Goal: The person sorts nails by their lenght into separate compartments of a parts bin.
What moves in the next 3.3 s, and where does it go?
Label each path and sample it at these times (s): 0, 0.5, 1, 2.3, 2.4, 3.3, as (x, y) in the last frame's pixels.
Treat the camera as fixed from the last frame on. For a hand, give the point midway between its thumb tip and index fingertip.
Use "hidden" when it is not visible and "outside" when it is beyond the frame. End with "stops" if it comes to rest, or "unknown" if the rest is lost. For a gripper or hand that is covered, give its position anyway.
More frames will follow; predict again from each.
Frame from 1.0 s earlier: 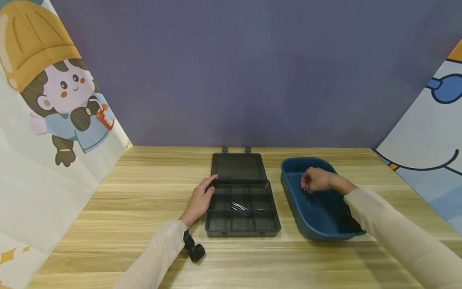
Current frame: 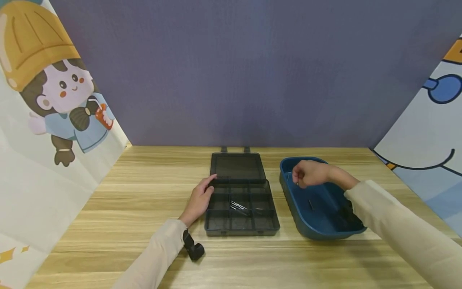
short metal nail: (297, 184) (284, 184) (268, 187) (261, 207) stops
right hand: (303, 186) (289, 185) (274, 190) (269, 194) (271, 193) (303, 189)

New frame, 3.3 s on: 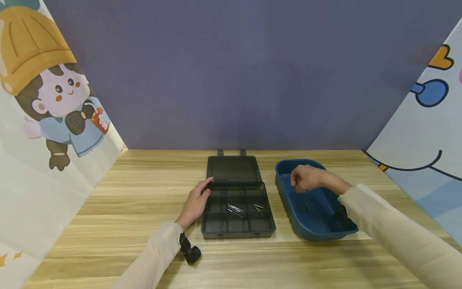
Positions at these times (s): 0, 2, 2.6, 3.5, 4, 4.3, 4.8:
short metal nail: (306, 206) (303, 200) (302, 199) (295, 185) (281, 185) (271, 188) (257, 195)
right hand: (298, 190) (307, 200) (309, 201) (303, 185) (287, 186) (278, 189) (264, 196)

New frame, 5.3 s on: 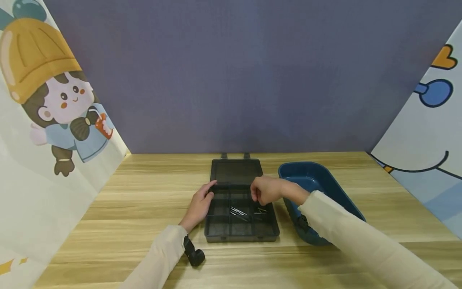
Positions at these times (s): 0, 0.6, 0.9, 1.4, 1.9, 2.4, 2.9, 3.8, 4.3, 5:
short metal nail: hidden hidden hidden hidden hidden hidden (290, 188) (289, 187) (276, 188) (259, 197)
right hand: (264, 202) (283, 188) (291, 184) (293, 183) (288, 185) (288, 189) (295, 191) (292, 188) (282, 190) (265, 199)

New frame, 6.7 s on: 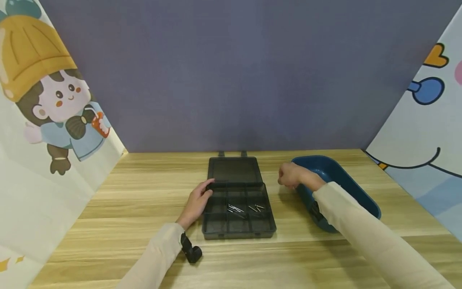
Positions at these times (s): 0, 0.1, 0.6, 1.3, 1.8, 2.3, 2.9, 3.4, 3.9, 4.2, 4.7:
dark plastic parts bin with hinged lid: (237, 198) (237, 198) (237, 198) (237, 198) (236, 198) (237, 189) (238, 181) (240, 184) (239, 188) (238, 184) (237, 182)
left hand: (214, 185) (214, 185) (213, 185) (202, 161) (206, 157) (208, 149) (205, 140) (204, 150) (202, 179) (203, 183) (205, 187)
right hand: (282, 183) (281, 184) (273, 178) (262, 161) (262, 160) (261, 152) (269, 139) (276, 148) (277, 171) (274, 174) (271, 177)

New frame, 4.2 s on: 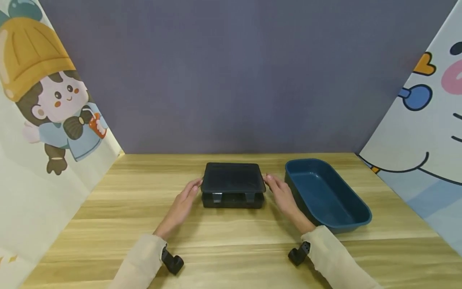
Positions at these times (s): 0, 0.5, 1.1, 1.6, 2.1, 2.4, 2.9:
left hand: (199, 184) (201, 188) (206, 184) (212, 190) stops
right hand: (268, 176) (265, 178) (262, 181) (255, 189) stops

